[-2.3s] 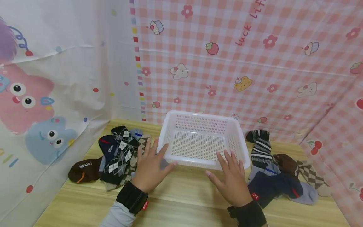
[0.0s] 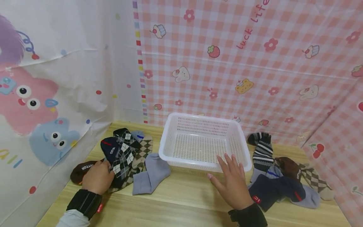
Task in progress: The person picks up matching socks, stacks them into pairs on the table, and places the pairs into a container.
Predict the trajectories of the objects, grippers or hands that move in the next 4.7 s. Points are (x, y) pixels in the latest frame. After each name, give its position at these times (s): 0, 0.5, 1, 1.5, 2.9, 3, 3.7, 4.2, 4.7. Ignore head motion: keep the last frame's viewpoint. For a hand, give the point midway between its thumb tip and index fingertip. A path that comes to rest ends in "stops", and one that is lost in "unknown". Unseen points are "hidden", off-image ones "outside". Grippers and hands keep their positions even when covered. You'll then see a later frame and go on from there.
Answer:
black argyle sock: (124, 156) (125, 155) (126, 153) (129, 152) hidden hidden (220, 220) (214, 218) (214, 206)
left hand: (113, 169) (114, 157) (115, 152) (114, 143) (149, 154) (157, 160) (194, 188) (193, 185) (186, 174)
right hand: (211, 164) (212, 163) (213, 163) (213, 163) (213, 162) (213, 162) (206, 172) (191, 192) (188, 191)

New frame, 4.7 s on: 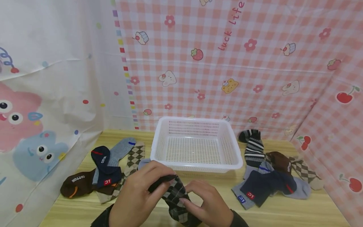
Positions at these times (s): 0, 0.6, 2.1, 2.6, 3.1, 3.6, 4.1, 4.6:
black argyle sock: (176, 199) (171, 188) (183, 204) (187, 213) (187, 214) (189, 213) (188, 213) (188, 210)
left hand: (174, 176) (159, 163) (159, 176) (162, 186) (161, 182) (164, 192) (170, 205) (171, 199)
right hand: (179, 193) (180, 191) (206, 190) (212, 199) (216, 201) (212, 201) (209, 217) (209, 211)

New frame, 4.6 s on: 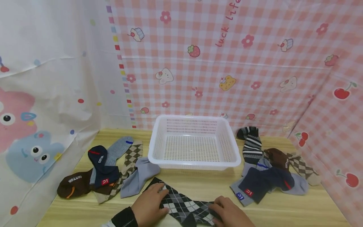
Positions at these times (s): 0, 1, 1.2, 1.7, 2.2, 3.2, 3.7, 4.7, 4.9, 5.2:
black and white striped sock: (252, 144) (252, 144) (252, 144) (252, 144) (253, 145) (251, 142) (254, 140) (255, 165) (246, 181) (227, 196)
left hand: (169, 197) (169, 194) (168, 195) (170, 196) (169, 197) (171, 196) (172, 193) (174, 189) stops
right hand: (208, 209) (241, 168) (247, 160) (257, 152) (257, 152) (258, 137) (260, 131) (263, 144) (257, 158) (234, 172)

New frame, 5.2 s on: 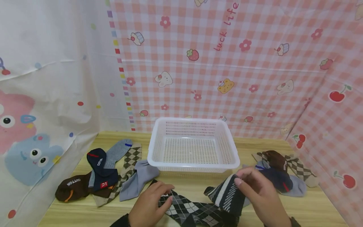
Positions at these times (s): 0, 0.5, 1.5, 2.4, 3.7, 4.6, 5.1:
black and white striped sock: (225, 197) (198, 200) (207, 186) (192, 190) (172, 181) (184, 202) (188, 209)
left hand: (173, 189) (181, 193) (179, 185) (176, 184) (145, 162) (151, 172) (157, 180)
right hand: (232, 174) (198, 180) (180, 182) (181, 186) (192, 183) (209, 190) (214, 196)

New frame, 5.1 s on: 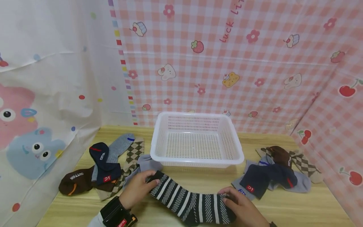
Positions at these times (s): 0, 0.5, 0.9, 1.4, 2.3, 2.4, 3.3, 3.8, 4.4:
black and white striped sock: (191, 204) (192, 205) (192, 205) (189, 204) (192, 205) (192, 205) (193, 206) (192, 201) (196, 162)
left hand: (160, 175) (157, 176) (164, 180) (178, 202) (166, 181) (165, 181) (160, 181) (161, 173) (160, 142)
right hand: (217, 192) (218, 198) (210, 194) (197, 206) (215, 197) (218, 196) (221, 205) (221, 201) (230, 155)

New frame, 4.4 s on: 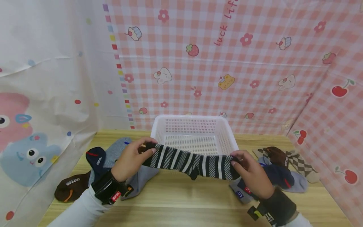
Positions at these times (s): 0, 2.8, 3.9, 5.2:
black and white striped sock: (193, 164) (194, 142) (189, 141) (189, 141)
plain lavender-gray sock: (143, 178) (143, 178) (143, 178) (122, 178)
left hand: (157, 145) (183, 136) (140, 155) (132, 166)

